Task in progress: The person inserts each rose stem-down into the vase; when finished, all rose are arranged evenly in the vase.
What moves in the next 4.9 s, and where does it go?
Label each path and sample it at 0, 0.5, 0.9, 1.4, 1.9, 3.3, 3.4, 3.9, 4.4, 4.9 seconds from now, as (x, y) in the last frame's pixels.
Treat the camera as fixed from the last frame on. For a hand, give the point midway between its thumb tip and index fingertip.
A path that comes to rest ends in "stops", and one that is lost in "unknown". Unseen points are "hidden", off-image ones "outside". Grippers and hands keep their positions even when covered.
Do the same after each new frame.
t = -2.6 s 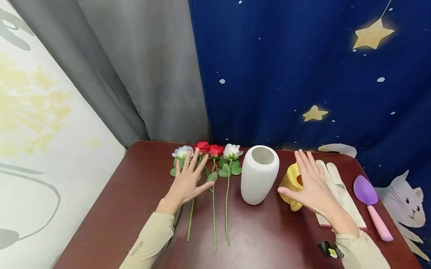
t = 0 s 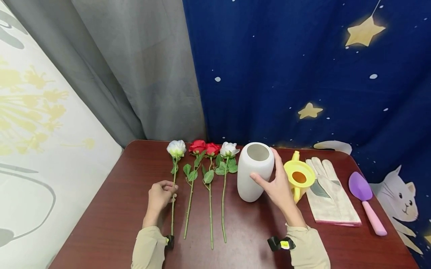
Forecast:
pale blue-white rose: (174, 176) (173, 173) (168, 167) (161, 162) (151, 164) (148, 142) (150, 140) (168, 120) (189, 105) (235, 106)
left hand: (172, 187) (171, 182) (168, 176) (166, 173) (157, 170) (169, 144) (170, 142) (192, 130) (209, 122) (237, 124)

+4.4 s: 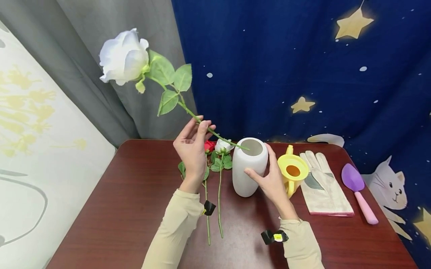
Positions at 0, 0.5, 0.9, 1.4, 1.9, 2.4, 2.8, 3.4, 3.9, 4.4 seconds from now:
pale blue-white rose: (181, 102) (227, 102) (252, 108) (268, 121) (270, 135) (264, 135) stops
left hand: (201, 119) (230, 120) (244, 127) (250, 138) (251, 141) (233, 136) (198, 150) (175, 178) (184, 188) (182, 188)

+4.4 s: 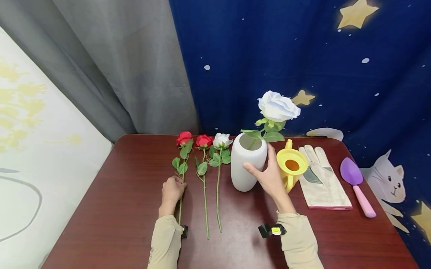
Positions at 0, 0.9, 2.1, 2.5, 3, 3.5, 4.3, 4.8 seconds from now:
red rose: (184, 169) (180, 171) (157, 173) (148, 180) (141, 184) (146, 177) (152, 156) (157, 123)
left hand: (180, 185) (179, 186) (165, 182) (160, 180) (153, 177) (158, 169) (172, 146) (185, 127)

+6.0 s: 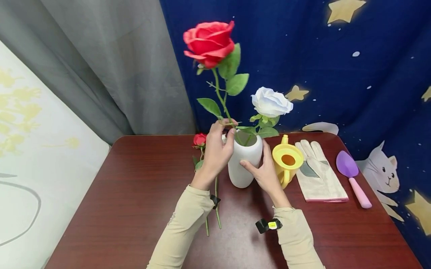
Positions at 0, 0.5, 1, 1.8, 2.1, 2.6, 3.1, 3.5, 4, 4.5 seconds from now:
red rose: (223, 102) (240, 108) (241, 123) (235, 129) stops
red rose: (201, 156) (201, 156) (201, 156) (201, 156) (201, 156) (201, 156) (201, 156) (202, 172) (197, 171) (190, 170)
left hand: (232, 126) (236, 133) (232, 129) (200, 159) (188, 172) (190, 184) (197, 181) (198, 183) (195, 182) (191, 180)

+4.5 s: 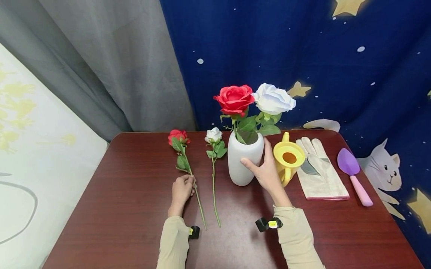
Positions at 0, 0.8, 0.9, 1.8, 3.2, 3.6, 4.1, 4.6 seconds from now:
red rose: (190, 170) (179, 173) (177, 173) (168, 175) (149, 166) (148, 160) (145, 147) (138, 132)
left hand: (190, 178) (179, 181) (177, 181) (167, 177) (149, 164) (153, 156) (157, 141) (155, 128)

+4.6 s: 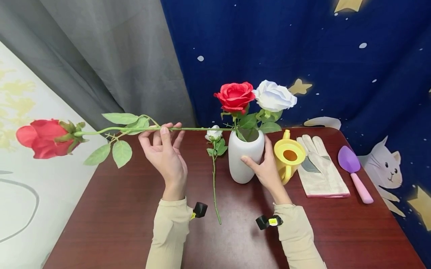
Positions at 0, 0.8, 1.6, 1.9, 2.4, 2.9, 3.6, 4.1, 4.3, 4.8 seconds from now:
red rose: (138, 129) (183, 115) (126, 139) (139, 139) (170, 121) (207, 115) (260, 121) (249, 132) stops
left hand: (155, 126) (205, 123) (146, 134) (155, 135) (190, 124) (224, 123) (251, 133) (243, 150) (228, 171) (199, 191)

